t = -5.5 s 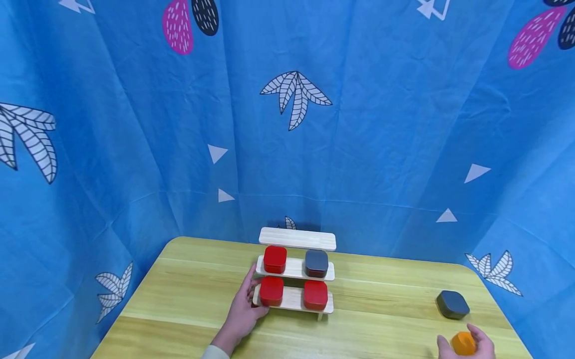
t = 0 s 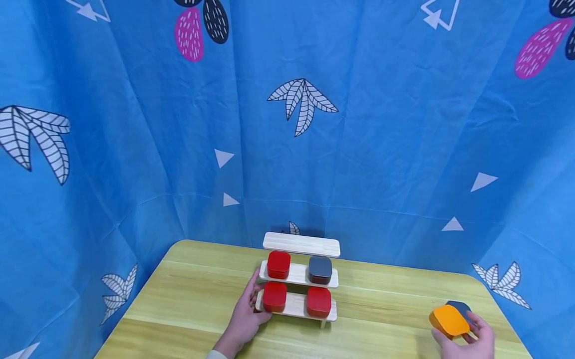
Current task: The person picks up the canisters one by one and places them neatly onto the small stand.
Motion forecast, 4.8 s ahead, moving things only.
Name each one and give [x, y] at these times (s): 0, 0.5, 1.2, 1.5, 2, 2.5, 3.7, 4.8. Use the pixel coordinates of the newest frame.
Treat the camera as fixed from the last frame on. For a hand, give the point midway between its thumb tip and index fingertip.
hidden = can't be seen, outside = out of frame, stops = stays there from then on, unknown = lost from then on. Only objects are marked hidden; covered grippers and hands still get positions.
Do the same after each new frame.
orange square canister: [449, 321] [442, 313] [434, 302] [429, 297] [422, 290] [415, 283] [393, 270] [370, 256]
right hand: [451, 320] [445, 312] [436, 300] [432, 296] [426, 289] [417, 283] [395, 269] [372, 255]

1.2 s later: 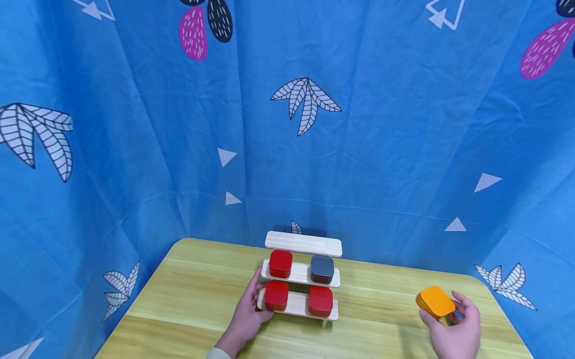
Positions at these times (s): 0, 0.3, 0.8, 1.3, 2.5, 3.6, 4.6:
orange square canister: [436, 302] [432, 297] [425, 291] [417, 284] [395, 269] [373, 256] [348, 248]
right hand: [438, 301] [434, 296] [428, 289] [419, 283] [397, 269] [375, 255] [352, 248]

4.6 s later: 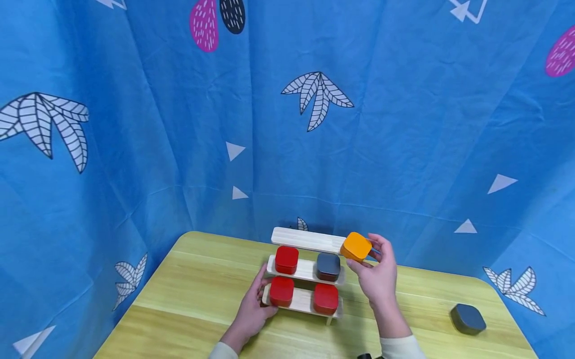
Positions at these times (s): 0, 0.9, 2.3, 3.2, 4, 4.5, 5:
orange square canister: [356, 247] [335, 240] [309, 236] [295, 234] stops
right hand: [360, 247] [339, 241] [313, 234] [299, 231] stops

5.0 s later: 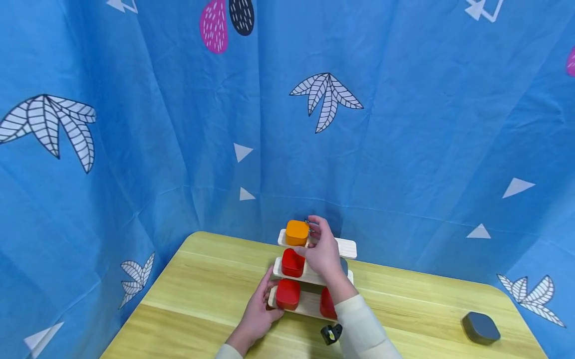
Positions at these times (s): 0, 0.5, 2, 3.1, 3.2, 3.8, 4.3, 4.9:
right hand: [304, 231] [314, 232] [352, 242] [375, 253] [377, 254] [392, 262] [407, 272] [426, 284]

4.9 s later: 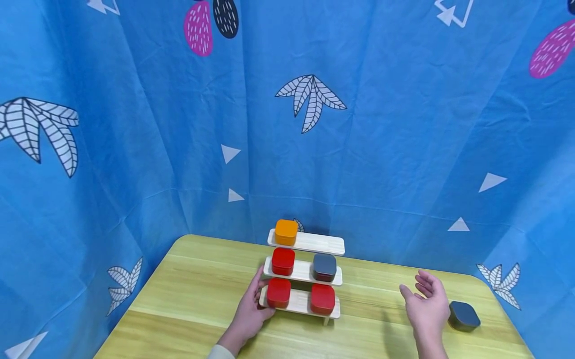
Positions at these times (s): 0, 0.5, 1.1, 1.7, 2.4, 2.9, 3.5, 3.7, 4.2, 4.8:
right hand: [410, 277] [428, 288] [445, 300] [457, 310] [466, 317] [464, 316] [464, 314] [465, 312] stops

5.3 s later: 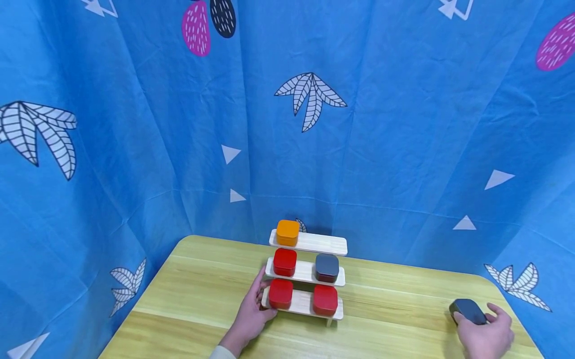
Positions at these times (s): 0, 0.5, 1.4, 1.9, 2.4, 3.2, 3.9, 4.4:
dark gray square canister: [467, 313] [464, 305] [456, 290] [452, 283] [442, 274] [417, 265] [394, 259] [381, 253]
right hand: [473, 308] [469, 298] [462, 282] [459, 275] [451, 267] [425, 261] [401, 253] [388, 250]

